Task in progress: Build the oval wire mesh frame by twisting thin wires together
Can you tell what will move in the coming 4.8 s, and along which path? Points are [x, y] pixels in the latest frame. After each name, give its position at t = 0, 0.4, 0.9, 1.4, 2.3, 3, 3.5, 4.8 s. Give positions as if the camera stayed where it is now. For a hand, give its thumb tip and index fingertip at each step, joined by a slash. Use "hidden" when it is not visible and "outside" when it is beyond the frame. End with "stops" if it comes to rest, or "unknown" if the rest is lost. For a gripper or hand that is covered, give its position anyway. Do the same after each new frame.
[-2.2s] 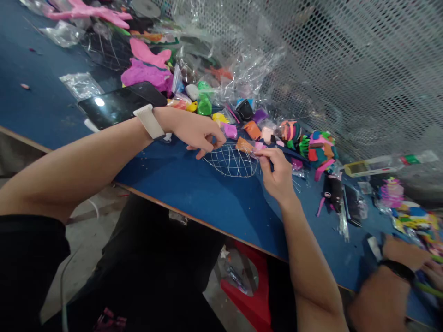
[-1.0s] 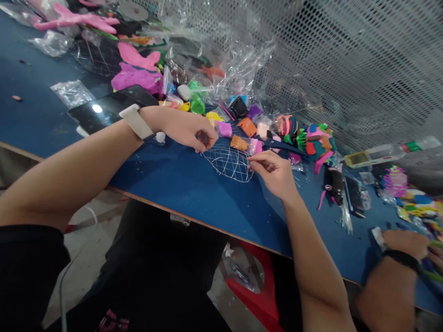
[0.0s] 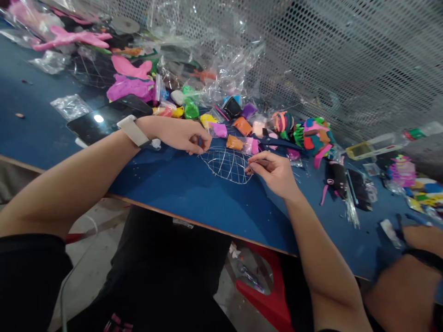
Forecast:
left hand: [202, 153]/[200, 155] [201, 155]/[199, 157] [199, 154]/[200, 158] [198, 155]/[201, 159] [199, 154]/[200, 159] [199, 154]/[201, 160] [198, 157]/[201, 161] [211, 151]/[210, 153]
right hand: [247, 164]/[249, 163] [248, 165]/[250, 161] [248, 166]/[250, 163] [247, 166]/[250, 163] [246, 167]/[248, 165] [246, 170]/[247, 168] [247, 170]/[248, 168] [256, 166]/[251, 167]

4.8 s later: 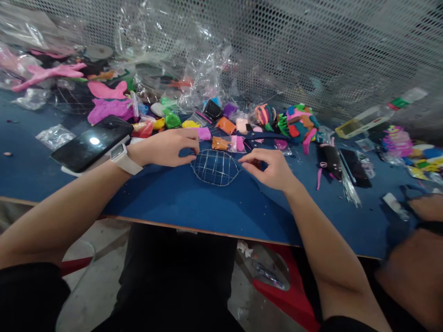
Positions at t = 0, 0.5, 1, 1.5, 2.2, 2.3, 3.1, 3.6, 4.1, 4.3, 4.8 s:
dark blue pliers: [262, 137] [262, 137] [262, 137] [262, 137] [258, 139] [264, 132] [244, 150] [242, 153] [228, 172] [228, 172] [230, 168]
thin wire strand: hidden hidden [239, 152] [229, 160] [218, 140] [216, 133] [221, 141] [224, 144] hidden hidden hidden
left hand: [195, 156]/[196, 157] [198, 158]/[191, 161] [206, 150]/[205, 147] [218, 172]/[227, 164] [205, 139]/[211, 139] [202, 133]/[207, 133] [203, 149]/[218, 142] [210, 159]/[220, 141] [220, 188]/[238, 161] [221, 187]/[234, 159] [220, 169]/[213, 164]
right hand: [242, 163]/[238, 165] [274, 139]/[269, 140] [256, 151]/[252, 150] [235, 165]/[231, 166] [260, 149]/[268, 135] [264, 145]/[273, 131] [243, 175]/[234, 160] [244, 176]/[235, 163] [236, 191]/[224, 172] [236, 190]/[225, 172] [240, 187]/[227, 174]

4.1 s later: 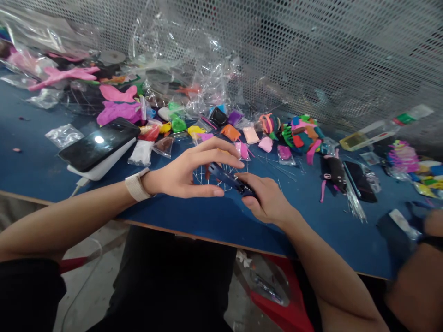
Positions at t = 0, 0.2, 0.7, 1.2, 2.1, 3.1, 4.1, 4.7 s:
dark blue pliers: [233, 180] [233, 179] [234, 176] [234, 180] [228, 155] [228, 158] [265, 134] [309, 151]
thin wire strand: hidden hidden hidden hidden hidden hidden [211, 128] [224, 150]
left hand: [224, 196]/[244, 170] [225, 195]/[240, 167] [225, 177]/[218, 171] [214, 168]/[223, 176] [207, 151]/[212, 151] [208, 153]/[210, 155] [198, 131]/[200, 132] [212, 150]/[217, 152]
right hand: [240, 200]/[228, 179] [240, 199]/[229, 179] [244, 196]/[230, 181] [245, 197]/[230, 175] [234, 167]/[228, 154] [233, 168]/[225, 157] [254, 138]/[269, 135] [235, 159]/[232, 142]

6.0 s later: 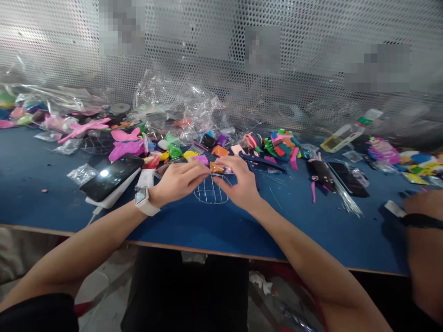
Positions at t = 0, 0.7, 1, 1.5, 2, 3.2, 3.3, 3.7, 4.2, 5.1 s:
left hand: [206, 175]/[209, 174] [204, 177]/[211, 177] [201, 169]/[206, 169] [206, 175]/[208, 176] [200, 169]/[206, 169] [200, 169]/[204, 171] [200, 169]/[204, 170] [203, 173]/[206, 173] [200, 169]/[204, 168] [200, 167]/[204, 167]
right hand: [212, 177]/[214, 162] [219, 178]/[218, 182] [226, 168]/[224, 171] [214, 176]/[213, 179] [224, 166]/[223, 169] [225, 166]/[225, 169] [224, 166]/[225, 170] [209, 177]/[213, 180] [218, 169]/[220, 170] [217, 171]/[217, 166]

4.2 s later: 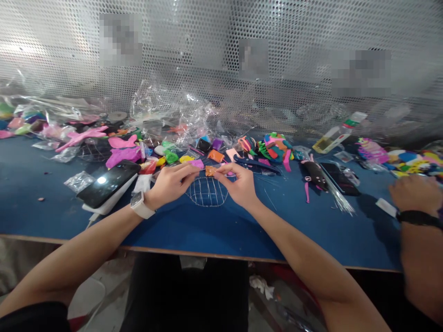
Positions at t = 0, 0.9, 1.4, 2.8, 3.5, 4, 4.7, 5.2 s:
right hand: [213, 172]/[215, 173] [211, 174]/[212, 169] [213, 177]/[211, 176] [220, 185]/[212, 184] [221, 184]/[220, 188] [223, 186]/[222, 189] [228, 190]/[226, 191] [228, 189]/[227, 192]

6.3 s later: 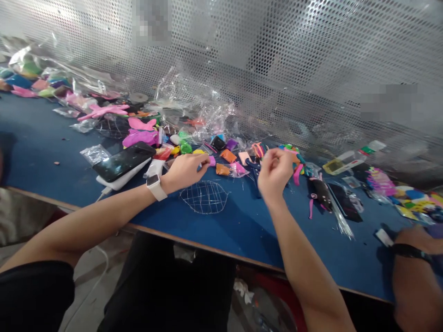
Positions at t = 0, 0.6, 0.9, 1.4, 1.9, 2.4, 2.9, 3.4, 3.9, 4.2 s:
oval wire mesh frame: [204, 197] [204, 197] [204, 197] [204, 197] [207, 199] [214, 189] stops
thin wire strand: [227, 168] [231, 163] [222, 173] [223, 167] [235, 174] [240, 177] [245, 177] [244, 184] [232, 186] [225, 182]
left hand: [205, 164]/[207, 166] [207, 168]/[209, 170] [210, 173]/[211, 174] [213, 173]/[216, 168] [204, 188]/[211, 189] [206, 168]/[208, 168] [196, 169]/[201, 171] [193, 177]/[190, 184] [195, 176]/[193, 183] [201, 179]/[199, 184]
right hand: [268, 160]/[262, 158] [250, 163]/[247, 162] [227, 174]/[227, 168] [233, 172]/[225, 172] [246, 171]/[245, 175] [249, 168]/[247, 173] [261, 175]/[260, 178] [259, 185]/[259, 188] [239, 193]/[239, 194] [233, 184]/[230, 187]

